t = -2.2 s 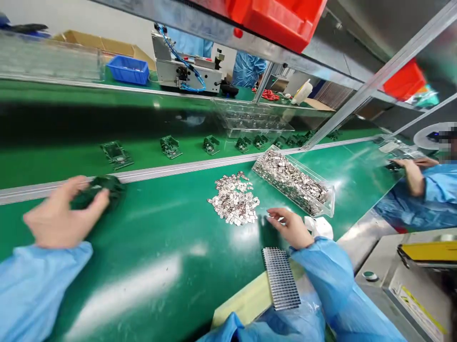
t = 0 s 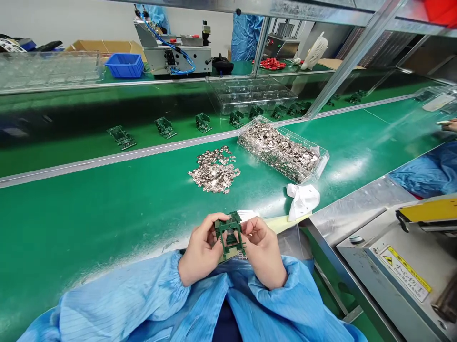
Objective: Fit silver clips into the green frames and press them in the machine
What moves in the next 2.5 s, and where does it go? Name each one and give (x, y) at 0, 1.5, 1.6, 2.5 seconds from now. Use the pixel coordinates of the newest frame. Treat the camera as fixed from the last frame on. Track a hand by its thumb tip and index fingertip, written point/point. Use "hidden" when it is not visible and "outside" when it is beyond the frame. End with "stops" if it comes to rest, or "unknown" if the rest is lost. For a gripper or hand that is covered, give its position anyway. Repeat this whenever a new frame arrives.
green plastic frame: (230, 236) (263, 221) (263, 222) (271, 231)
left hand: (230, 233)/(230, 221) (263, 224)/(260, 209) unknown
right hand: (233, 233)/(249, 235) (277, 255)/(272, 255) (285, 250)/(278, 245) (270, 231)/(279, 231)

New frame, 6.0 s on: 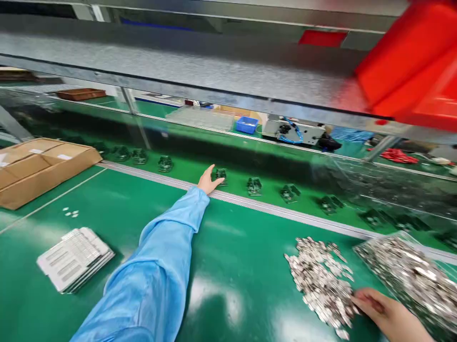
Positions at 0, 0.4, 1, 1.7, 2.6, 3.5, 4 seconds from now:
green plastic frame: (165, 163) (165, 163) (257, 274) outside outside hidden outside
left hand: (220, 178)/(213, 166) (168, 164)/(157, 158) (257, 283)/(245, 275) outside outside outside outside
right hand: (348, 295)/(357, 299) (347, 292)/(353, 297) outside outside outside unknown

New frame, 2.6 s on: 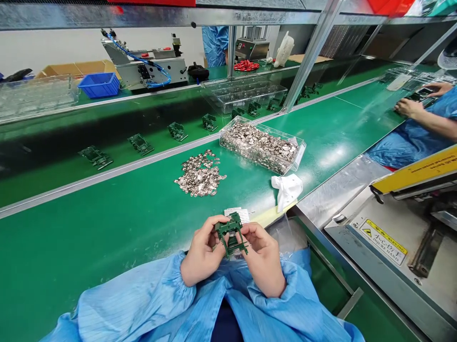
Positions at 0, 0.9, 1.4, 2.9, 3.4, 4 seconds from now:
green plastic frame: (231, 234) (248, 247) (255, 214) (255, 219) (376, 287) outside
left hand: (229, 236)/(230, 222) (241, 248)/(244, 233) (254, 215)/(250, 203) (248, 223)/(252, 211) (344, 275)/(367, 250) outside
right hand: (237, 234)/(238, 235) (249, 247)/(259, 249) (251, 246)/(245, 257) (252, 218)/(258, 225) (372, 308)/(396, 272) unknown

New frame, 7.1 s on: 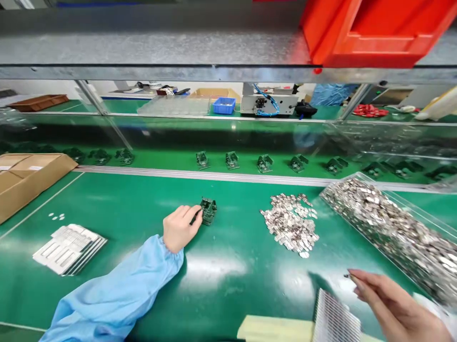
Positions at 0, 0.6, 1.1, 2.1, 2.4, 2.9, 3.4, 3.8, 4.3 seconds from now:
green plastic frame: (206, 211) (283, 281) outside outside outside outside outside outside hidden
left hand: (199, 214)/(200, 208) (286, 297)/(280, 262) outside/(342, 331) outside/(361, 323) outside/(380, 330) outside/(372, 323) outside/(383, 341) outside outside

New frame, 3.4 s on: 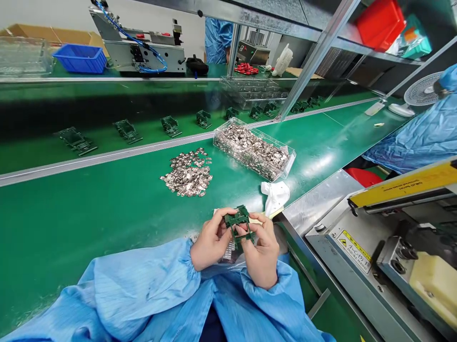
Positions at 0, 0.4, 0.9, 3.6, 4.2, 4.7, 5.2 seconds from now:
green plastic frame: hidden hidden outside (52, 142) (62, 140) stops
green plastic frame: (239, 223) (242, 228) (302, 268) hidden hidden hidden hidden
green plastic frame: hidden hidden hidden outside outside (129, 207) (174, 217)
left hand: (235, 228)/(236, 214) (236, 232)/(239, 219) (290, 263)/(305, 247) (46, 143)/(20, 134) outside (132, 219)/(124, 209) (179, 234)/(178, 194)
right hand: (242, 227)/(240, 227) (241, 228)/(250, 227) (302, 288)/(322, 253) (200, 160)/(203, 162) (204, 166)/(203, 166) (212, 178)/(209, 176) (222, 227)/(223, 229)

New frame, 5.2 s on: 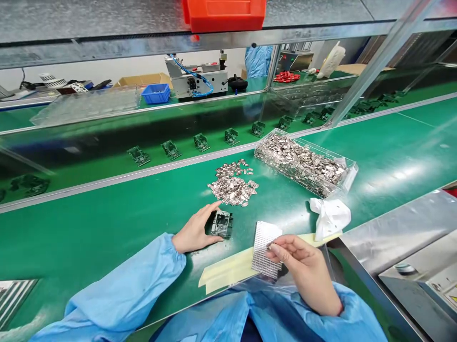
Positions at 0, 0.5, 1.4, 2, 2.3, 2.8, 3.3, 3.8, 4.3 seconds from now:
green plastic frame: (221, 224) (251, 244) (252, 249) (253, 257) (257, 264) (279, 233) (287, 236) (285, 238) (286, 240)
left hand: (225, 242)/(224, 203) (251, 259)/(249, 234) (249, 252)/(252, 236) (253, 258)/(254, 240) (259, 265)/(258, 246) (283, 239)/(274, 218) (290, 241)/(280, 220) (282, 242)/(280, 222) (280, 243)/(280, 225)
right hand: (272, 243)/(271, 246) (259, 251)/(259, 252) (259, 250)/(259, 248) (258, 255)/(263, 261) (262, 260)/(268, 268) (286, 269)/(276, 276) (278, 271)/(273, 283) (304, 256)/(298, 250) (284, 240)/(285, 248)

